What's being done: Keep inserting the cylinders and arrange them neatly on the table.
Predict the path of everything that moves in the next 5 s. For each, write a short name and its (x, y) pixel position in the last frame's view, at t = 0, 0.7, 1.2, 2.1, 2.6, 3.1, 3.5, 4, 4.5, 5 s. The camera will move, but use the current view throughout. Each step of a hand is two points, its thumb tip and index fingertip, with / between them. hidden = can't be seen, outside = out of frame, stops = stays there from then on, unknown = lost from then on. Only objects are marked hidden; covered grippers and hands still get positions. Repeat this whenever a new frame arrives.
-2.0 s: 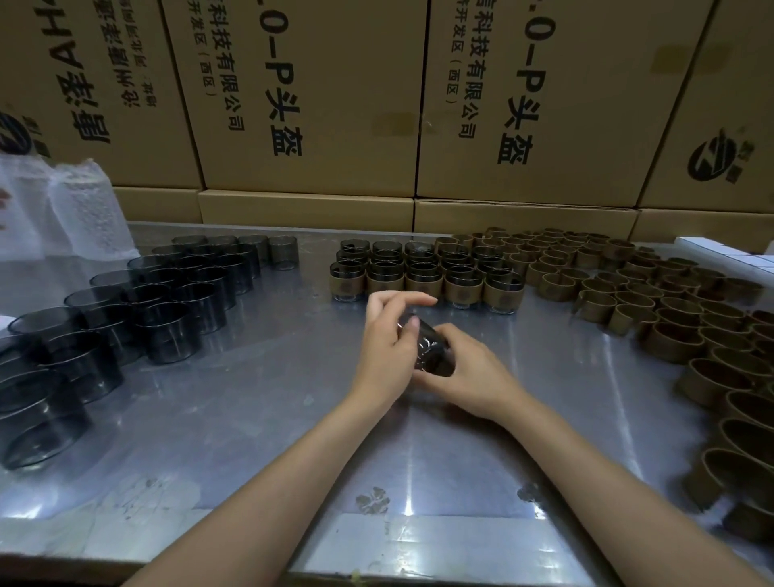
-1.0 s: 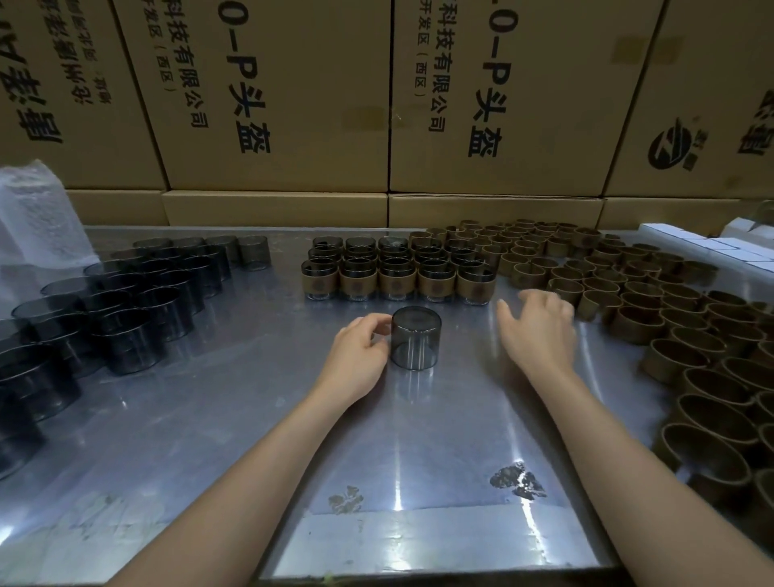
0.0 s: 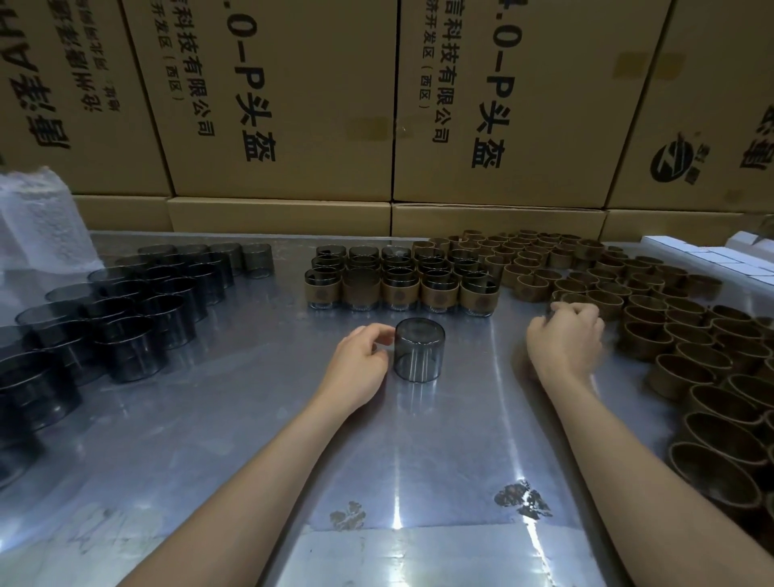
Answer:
smoky black glass cup: (418, 350) (418, 350) (414, 348) (410, 336) (412, 332) (415, 326) (422, 335) (417, 365) (417, 366) (413, 358)
brown split sleeve: (548, 322) (422, 325) (413, 324) (410, 319) (413, 322) (413, 324) (418, 336) (414, 352) (415, 355) (408, 359)
left hand: (375, 349)/(397, 331) (407, 316)/(419, 314) (404, 311)/(416, 307) (388, 302)/(406, 306) (396, 302)/(405, 311) (400, 304)/(419, 321) (393, 325)/(431, 328) (382, 283)/(408, 344) (385, 293)/(394, 348) (431, 366)/(410, 322)
right hand: (548, 316)/(557, 305) (403, 340)/(410, 332) (422, 320)/(427, 311) (425, 316)/(415, 305) (430, 314)/(420, 305) (440, 310)/(410, 316) (458, 328)/(410, 320) (429, 295)/(416, 337) (450, 292)/(433, 342) (447, 300)/(431, 335)

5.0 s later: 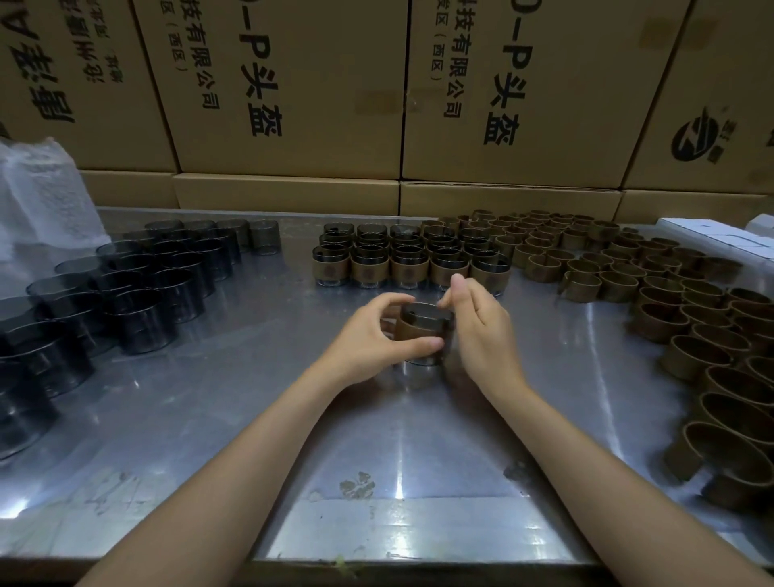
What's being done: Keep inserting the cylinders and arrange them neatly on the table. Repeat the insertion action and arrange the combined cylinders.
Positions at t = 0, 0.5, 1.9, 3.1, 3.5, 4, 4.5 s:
smoky black glass cup: (423, 333) (337, 292) (326, 282) stops
brown split sleeve: (420, 333) (337, 296) (326, 287) stops
smoky black glass cup: (144, 322) (144, 322) (144, 322) (403, 318) (415, 312) (441, 325) (443, 326)
brown split sleeve: (697, 358) (697, 358) (697, 358) (697, 358) (697, 358) (697, 358) (614, 345)
left hand: (441, 341)/(420, 298) (349, 296)/(321, 270) (285, 312)/(268, 288) (418, 324)/(435, 291) (407, 294)/(421, 270) (408, 319)/(420, 306) (408, 324)/(422, 310)
right hand: (459, 276)/(442, 311) (442, 307)/(439, 315) (447, 310)/(441, 315) (422, 340)/(411, 320) (407, 331)/(423, 303) (428, 303)/(448, 276) (574, 330)/(632, 319)

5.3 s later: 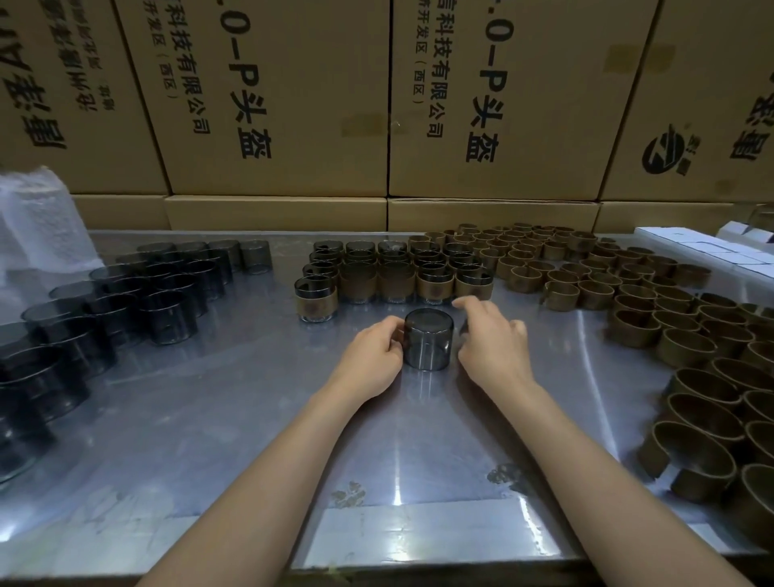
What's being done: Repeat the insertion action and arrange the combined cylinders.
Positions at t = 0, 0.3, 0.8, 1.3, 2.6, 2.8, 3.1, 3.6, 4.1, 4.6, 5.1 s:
smoky black glass cup: (428, 339) (428, 339) (428, 339) (429, 340) (416, 330) (420, 332) (427, 321) (425, 344) (426, 354) (409, 337) (363, 303)
brown split sleeve: (466, 335) (465, 287) (438, 317) (431, 317) (418, 320) (422, 321) (426, 317) (424, 327) (425, 338) (407, 339) (367, 309)
left hand: (394, 337)/(408, 323) (400, 308)/(408, 300) (418, 299)/(429, 315) (419, 306)/(426, 304) (410, 306)/(413, 320) (411, 304)/(418, 329) (412, 300)/(434, 318) (394, 270)/(426, 323) (397, 283)/(419, 331) (429, 338)/(408, 332) (363, 308)/(362, 295)
right hand: (472, 331)/(458, 292) (478, 282)/(459, 256) (447, 283)/(436, 269) (445, 296)/(426, 296) (430, 297)/(416, 309) (435, 303)/(413, 333) (446, 299)/(409, 308) (446, 277)/(415, 319) (449, 283)/(433, 325) (433, 302)/(421, 327) (415, 315)/(411, 308)

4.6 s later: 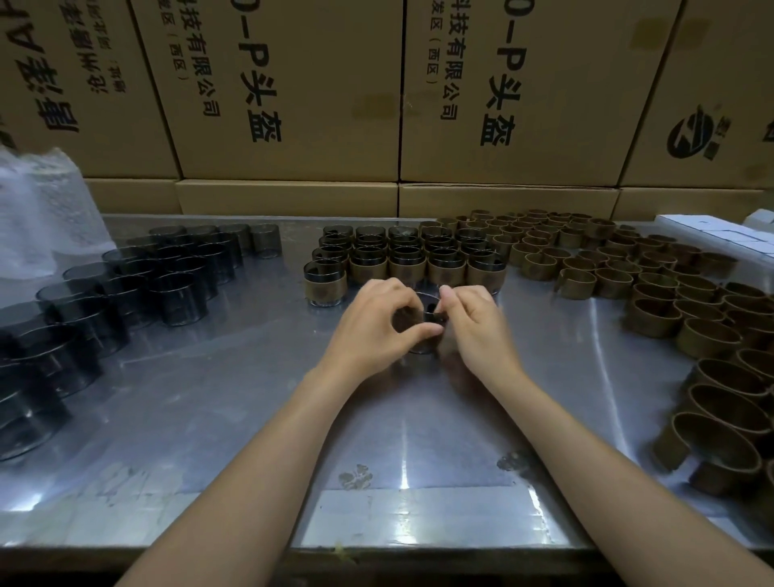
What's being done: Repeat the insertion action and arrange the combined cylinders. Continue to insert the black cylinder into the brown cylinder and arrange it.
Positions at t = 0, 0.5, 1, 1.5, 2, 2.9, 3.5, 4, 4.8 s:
smoky black glass cup: (420, 322) (373, 288) (369, 284) stops
brown split sleeve: (417, 323) (377, 294) (373, 289) stops
smoky black glass cup: (180, 298) (180, 298) (180, 298) (221, 306) (264, 314) (440, 330) (440, 337) stops
brown split sleeve: hidden hidden hidden hidden (725, 381) (725, 381) (725, 381) (587, 332) (532, 335)
brown split sleeve: (709, 451) (709, 451) (709, 451) (709, 451) (709, 451) (709, 451) (709, 451) (584, 362) (568, 361)
brown split sleeve: hidden hidden hidden hidden hidden outside (693, 436) (638, 394) (625, 382)
bunch of brown sleeves: hidden hidden hidden hidden hidden hidden outside outside (696, 360)
left hand: (440, 323)/(418, 317) (373, 293)/(372, 280) (362, 282)/(356, 251) (228, 309)/(185, 267) (287, 317)/(265, 318) (408, 317)/(418, 310) (406, 329)/(417, 315) (408, 331)/(418, 314) (406, 331)/(424, 315)
right hand: (445, 287)/(432, 312) (425, 300)/(422, 293) (430, 298)/(425, 296) (436, 296)/(431, 294) (429, 302)/(427, 298) (420, 331)/(430, 296) (686, 402)/outside (578, 319)/(598, 310) (632, 315)/(632, 305)

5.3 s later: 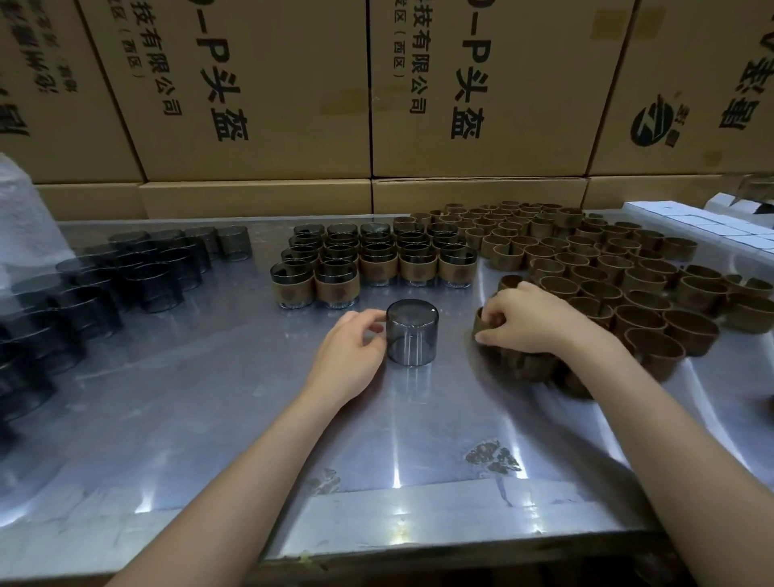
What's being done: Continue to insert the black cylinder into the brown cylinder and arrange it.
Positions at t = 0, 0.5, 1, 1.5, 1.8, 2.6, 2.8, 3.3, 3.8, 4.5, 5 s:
smoky black glass cup: (412, 333) (412, 333) (412, 333) (413, 335) (405, 331) (395, 318) (399, 311) (397, 295) (404, 311) (404, 336) (402, 334)
brown split sleeve: (493, 329) (399, 297) (406, 301) (407, 303) (405, 300) (396, 306) (399, 303) (398, 291) (402, 309) (403, 324) (401, 324)
left hand: (378, 331)/(393, 312) (369, 275)/(392, 297) (385, 287)/(409, 299) (402, 294)/(412, 293) (396, 287)/(413, 294) (376, 289)/(387, 295) (381, 294)/(374, 285) (372, 278)/(409, 295) (378, 299)/(421, 302) (373, 270)/(381, 328) (381, 277)/(388, 329)
right hand: (469, 333)/(487, 334) (377, 300)/(398, 310) (408, 292)/(391, 284) (431, 284)/(409, 263) (419, 293)/(411, 271) (414, 299)/(404, 287) (415, 297)/(406, 287) (427, 284)/(398, 287) (431, 293)/(387, 293) (431, 269)/(413, 318) (420, 273)/(404, 324)

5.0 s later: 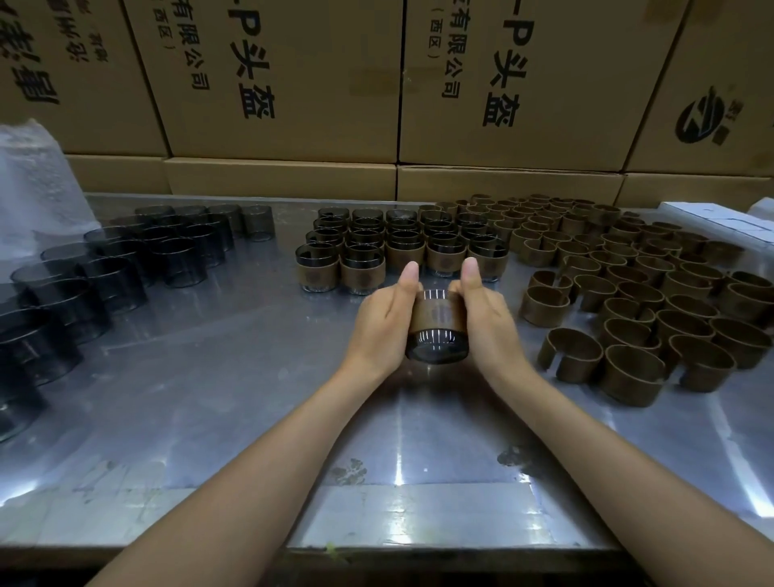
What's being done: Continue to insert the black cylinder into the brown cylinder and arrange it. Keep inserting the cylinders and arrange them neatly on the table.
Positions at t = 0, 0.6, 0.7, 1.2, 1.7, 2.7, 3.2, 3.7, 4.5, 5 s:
smoky black glass cup: (437, 326) (413, 287) (410, 277) (406, 272) (407, 265) (407, 265) (407, 265) (407, 265) (407, 265) hidden
brown split sleeve: (437, 315) (412, 290) (410, 282) (407, 275) (407, 271) (407, 271) (407, 271) (407, 271) (407, 271) hidden
smoky black glass cup: (183, 263) (183, 263) (183, 263) (183, 263) (183, 263) (307, 309) (422, 311) (415, 310) (421, 316) (421, 316)
brown split sleeve: (545, 305) (545, 305) (545, 305) (545, 305) (545, 305) (545, 305) (545, 305) (545, 305) (505, 290) (446, 282)
left hand: (415, 264)/(420, 319) (328, 265)/(290, 249) (341, 268)/(290, 244) (350, 269)/(291, 241) (273, 261)/(237, 242) (328, 291)/(309, 318) (413, 279)/(404, 312) (380, 297)/(399, 287) (380, 291)/(399, 285) (432, 274)/(429, 269)
right hand: (458, 262)/(435, 315) (393, 291)/(437, 267) (393, 282)/(434, 268) (396, 273)/(434, 270) (404, 306)/(439, 273) (393, 318)/(420, 288) (390, 331)/(411, 303) (396, 310)/(408, 276) (490, 278)/(486, 267) (456, 249)/(435, 240)

